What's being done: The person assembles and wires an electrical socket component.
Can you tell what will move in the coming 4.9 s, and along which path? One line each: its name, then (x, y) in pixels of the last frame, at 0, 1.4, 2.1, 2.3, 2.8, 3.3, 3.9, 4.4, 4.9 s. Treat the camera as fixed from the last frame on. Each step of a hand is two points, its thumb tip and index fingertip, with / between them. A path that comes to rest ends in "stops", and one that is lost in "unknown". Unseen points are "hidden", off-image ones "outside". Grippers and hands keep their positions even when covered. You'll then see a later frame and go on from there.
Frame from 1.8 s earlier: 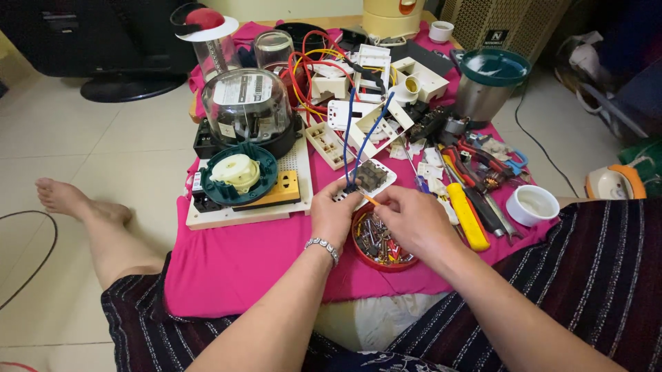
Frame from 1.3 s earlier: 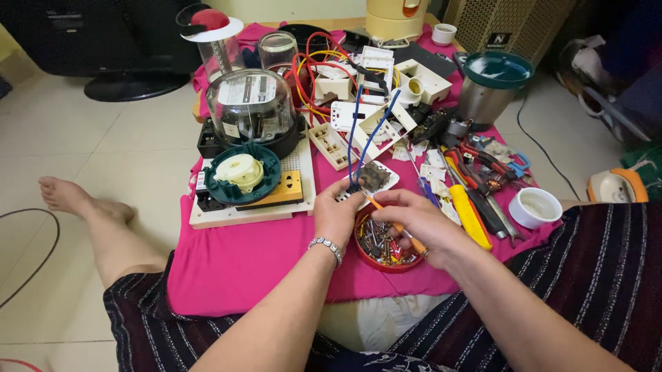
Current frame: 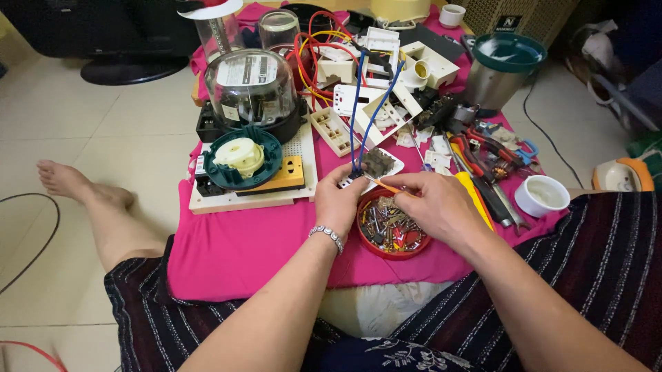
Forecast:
small orange screwdriver: (394, 190) (384, 188) (383, 193) (401, 209) (396, 207) (385, 193) (383, 191) (397, 208) (381, 190)
right hand: (404, 203)/(386, 185) (395, 199)/(379, 188) (387, 200)/(384, 195) (386, 195)/(373, 196) (390, 194)/(380, 192) (388, 204)/(386, 193) stops

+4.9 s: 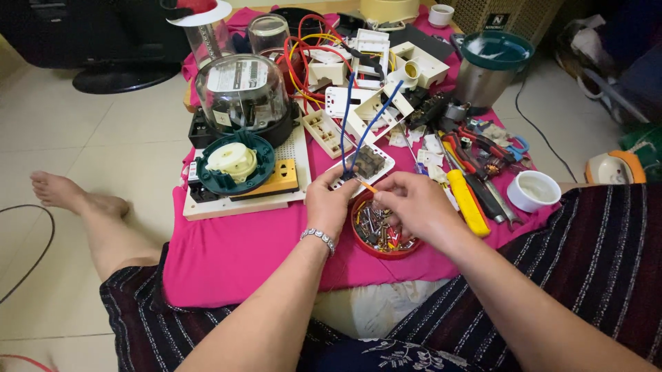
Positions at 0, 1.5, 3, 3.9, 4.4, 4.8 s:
white socket plate with blue wires: (366, 164) (362, 165) (363, 163) (367, 167) (356, 182) (345, 183)
small orange screwdriver: (374, 191) (391, 206) (393, 201) hidden hidden (426, 203)
left hand: (359, 185)/(355, 169) (355, 184)/(351, 168) (356, 182)/(351, 165) (355, 168)/(349, 167) (356, 170)/(354, 168) (353, 177)/(353, 173)
right hand: (379, 200)/(378, 193) (382, 197)/(373, 195) (386, 188)/(372, 183) (411, 164)/(407, 151) (352, 151)/(356, 135) (339, 151)/(340, 142)

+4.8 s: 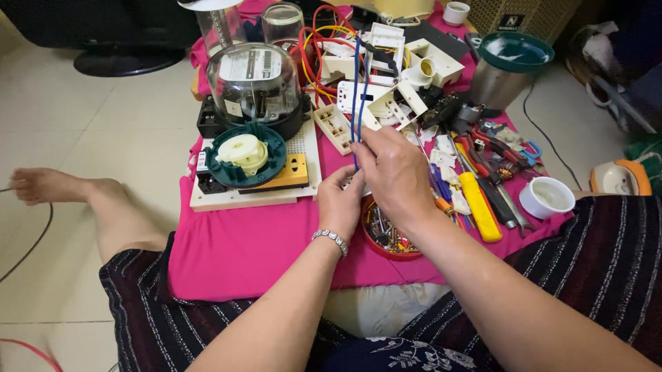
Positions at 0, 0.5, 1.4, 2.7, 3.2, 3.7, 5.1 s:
white socket plate with blue wires: (355, 181) (358, 182) (375, 172) (350, 150) (354, 145) (406, 153) (495, 145)
cream open-frame mounting box: (396, 107) (396, 107) (393, 109) (407, 148) (405, 162) (423, 167) (349, 143)
left hand: (363, 175)/(363, 170) (365, 174)/(364, 170) (369, 171)/(361, 169) (326, 158)/(321, 133) (329, 151)/(328, 134) (389, 152)/(389, 154) (358, 169)/(331, 148)
right hand: (353, 149)/(354, 139) (351, 145)/(352, 139) (370, 134)/(380, 123) (422, 187)/(414, 165) (441, 184)/(415, 151) (415, 162)/(424, 102) (509, 119)/(481, 126)

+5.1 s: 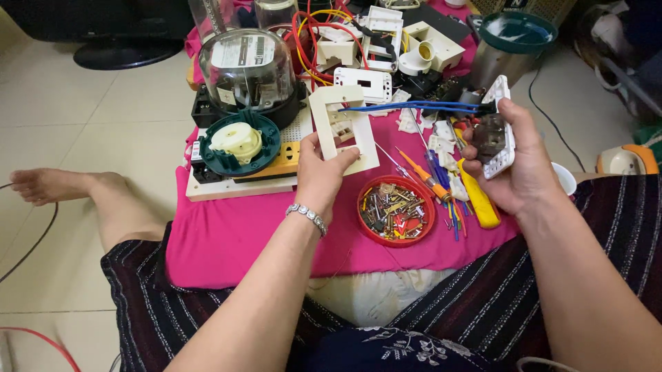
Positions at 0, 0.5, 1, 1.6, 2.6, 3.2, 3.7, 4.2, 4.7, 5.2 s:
white socket plate with blue wires: (494, 129) (490, 125) (440, 129) (453, 114) (377, 124) stops
cream open-frame mounting box: (343, 128) (346, 129) (368, 121) (413, 107) (369, 124) stops
left hand: (352, 155)/(326, 134) (358, 159)/(328, 131) (382, 157)/(350, 126) (410, 165)/(394, 94) (371, 116)/(369, 107) (379, 110)/(368, 107) (371, 109)/(365, 110) (373, 110)/(364, 112) (372, 112)/(363, 111) (386, 117)/(359, 107)
right hand: (509, 101)/(481, 109) (499, 105)/(477, 105) (415, 141)/(459, 79) (420, 125)/(483, 69) (390, 149)/(390, 116) (377, 149)/(395, 113) (378, 149)/(394, 113) (378, 148)/(395, 113) (378, 150)/(394, 114) (382, 145)/(395, 114)

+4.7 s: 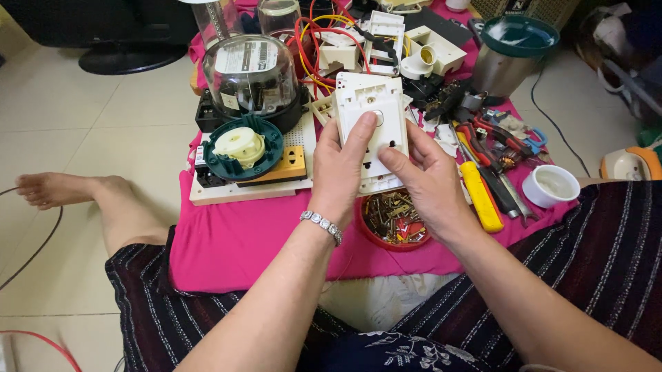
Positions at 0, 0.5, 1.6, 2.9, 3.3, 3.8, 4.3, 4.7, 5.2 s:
left hand: (372, 116)/(363, 115) (387, 122)/(359, 111) (372, 117)/(359, 110) (367, 111)/(355, 110) (367, 112)/(357, 112) (388, 122)/(351, 109) (386, 129)/(350, 110) stops
right hand: (379, 153)/(394, 118) (383, 149)/(395, 118) (381, 150)/(394, 117) (380, 160)/(383, 125) (381, 160)/(381, 126) (384, 160)/(384, 128) (383, 165)/(384, 129) stops

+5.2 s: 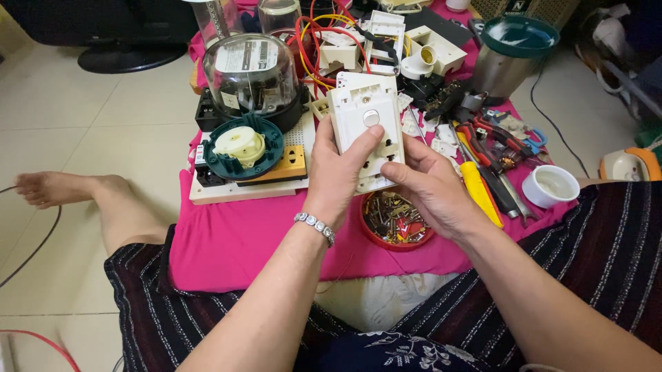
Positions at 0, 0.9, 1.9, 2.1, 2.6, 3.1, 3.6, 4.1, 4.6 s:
white socket plate with blue wires: (369, 132) (369, 132) (354, 139) (366, 148) (375, 151) stops
cream open-frame mounting box: (363, 133) (363, 133) (342, 139) (353, 144) stops
left hand: (388, 129)/(354, 113) (385, 129)/(354, 115) (369, 140)/(336, 115) (382, 150)/(348, 119) (387, 157)/(354, 124) (387, 155)/(352, 123) (388, 156)/(354, 122) (389, 155)/(354, 123) (377, 157)/(352, 122)
right hand: (382, 169)/(383, 130) (379, 169)/(382, 131) (419, 175)/(419, 166) (419, 189)/(417, 183) (426, 196)/(414, 197) (429, 207)/(416, 208) (425, 215)/(420, 216) (417, 214)/(407, 210) (430, 207)/(420, 205)

